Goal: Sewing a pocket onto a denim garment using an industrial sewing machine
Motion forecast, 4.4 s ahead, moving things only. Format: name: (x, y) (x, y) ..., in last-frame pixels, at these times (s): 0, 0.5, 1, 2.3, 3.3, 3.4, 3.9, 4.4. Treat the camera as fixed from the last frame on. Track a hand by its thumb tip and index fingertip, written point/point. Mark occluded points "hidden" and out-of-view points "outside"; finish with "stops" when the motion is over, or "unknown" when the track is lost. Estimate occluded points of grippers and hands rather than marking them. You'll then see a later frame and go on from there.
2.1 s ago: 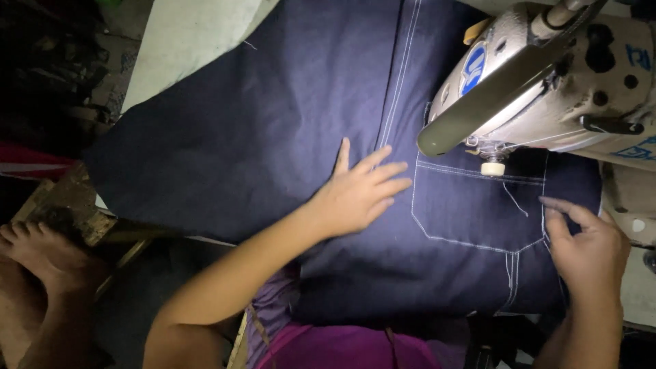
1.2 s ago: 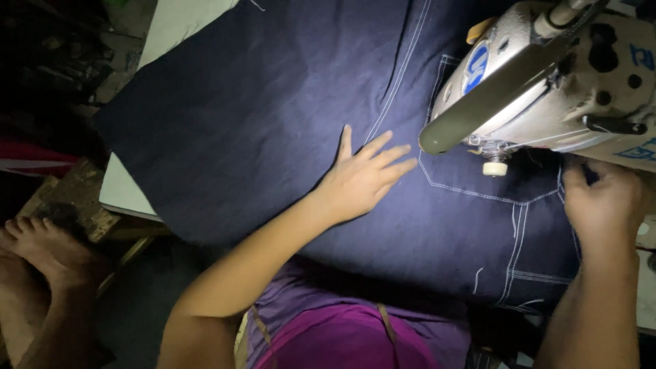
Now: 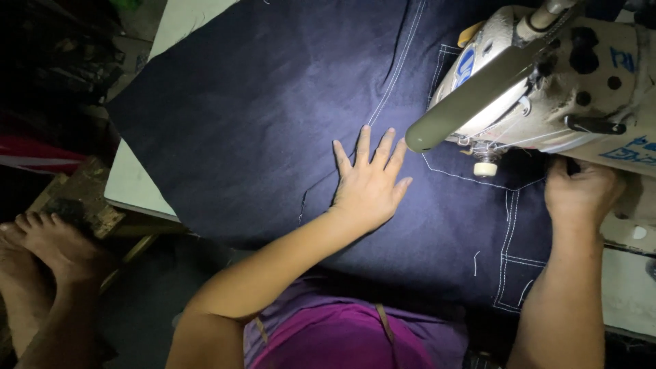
dark blue denim garment with white-stitched pocket: (369, 99) (366, 99) (389, 125) (386, 99) (387, 103) (386, 104) (391, 100) (393, 105)
left hand: (409, 180)/(402, 141) (408, 180)/(403, 139) (392, 185)/(406, 171) (393, 160)/(412, 147) (393, 164)/(414, 150) (393, 165)/(414, 150) (392, 161)/(412, 150) (378, 174)/(396, 164)
right hand: (562, 157)/(567, 183) (566, 157)/(575, 164) (543, 249)/(530, 231) unknown

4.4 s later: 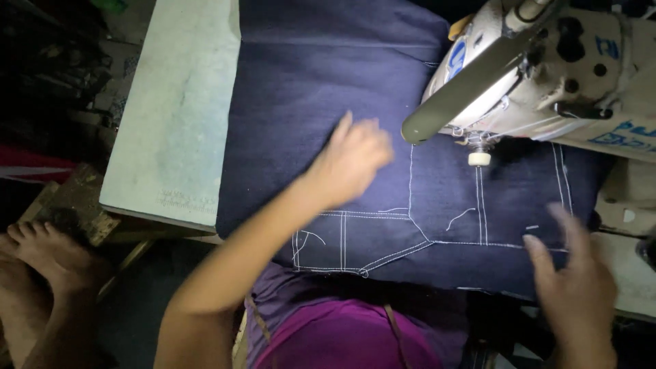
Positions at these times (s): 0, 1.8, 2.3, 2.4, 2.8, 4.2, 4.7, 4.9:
dark blue denim garment with white-stitched pocket: (384, 97) (388, 69) (392, 61) (392, 61) (394, 60) (413, 69) (411, 66) (410, 64)
left hand: (373, 165)/(390, 155) (372, 126)/(390, 112) (375, 116)/(386, 105) (375, 116)/(387, 105) (394, 148)/(410, 132) (363, 115)/(389, 118) (365, 93)/(379, 107) (366, 92)/(379, 106)

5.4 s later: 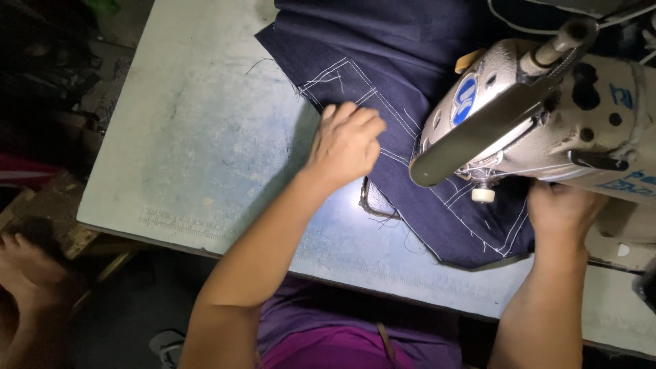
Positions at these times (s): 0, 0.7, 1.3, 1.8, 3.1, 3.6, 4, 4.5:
dark blue denim garment with white-stitched pocket: (415, 90) (442, 196) (444, 190) (416, 187) (438, 192) (440, 186) (441, 181) (437, 186)
left hand: (370, 139)/(378, 133) (400, 184)/(399, 147) (400, 218)/(414, 189) (390, 245)/(379, 236) (386, 262)/(406, 230) (366, 231)/(405, 224) (371, 212)/(409, 200) (370, 170)/(408, 171)
right hand: (550, 159)/(572, 137) (505, 263)/(488, 230) (498, 257)/(481, 236) (422, 188)/(428, 184) (481, 268)/(467, 243) (486, 232)/(473, 211) (484, 209)/(490, 207) (485, 180)/(498, 183)

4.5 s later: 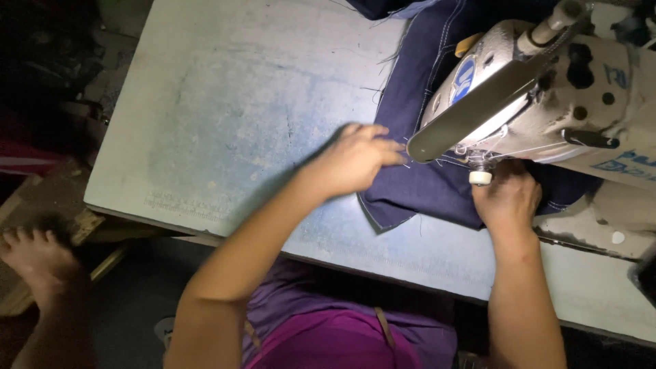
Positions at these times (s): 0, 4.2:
dark blue denim garment with white-stitched pocket: (436, 172) (288, 101)
left hand: (370, 156)/(407, 157) (312, 143)/(296, 111)
right hand: (483, 167)/(496, 171) outside

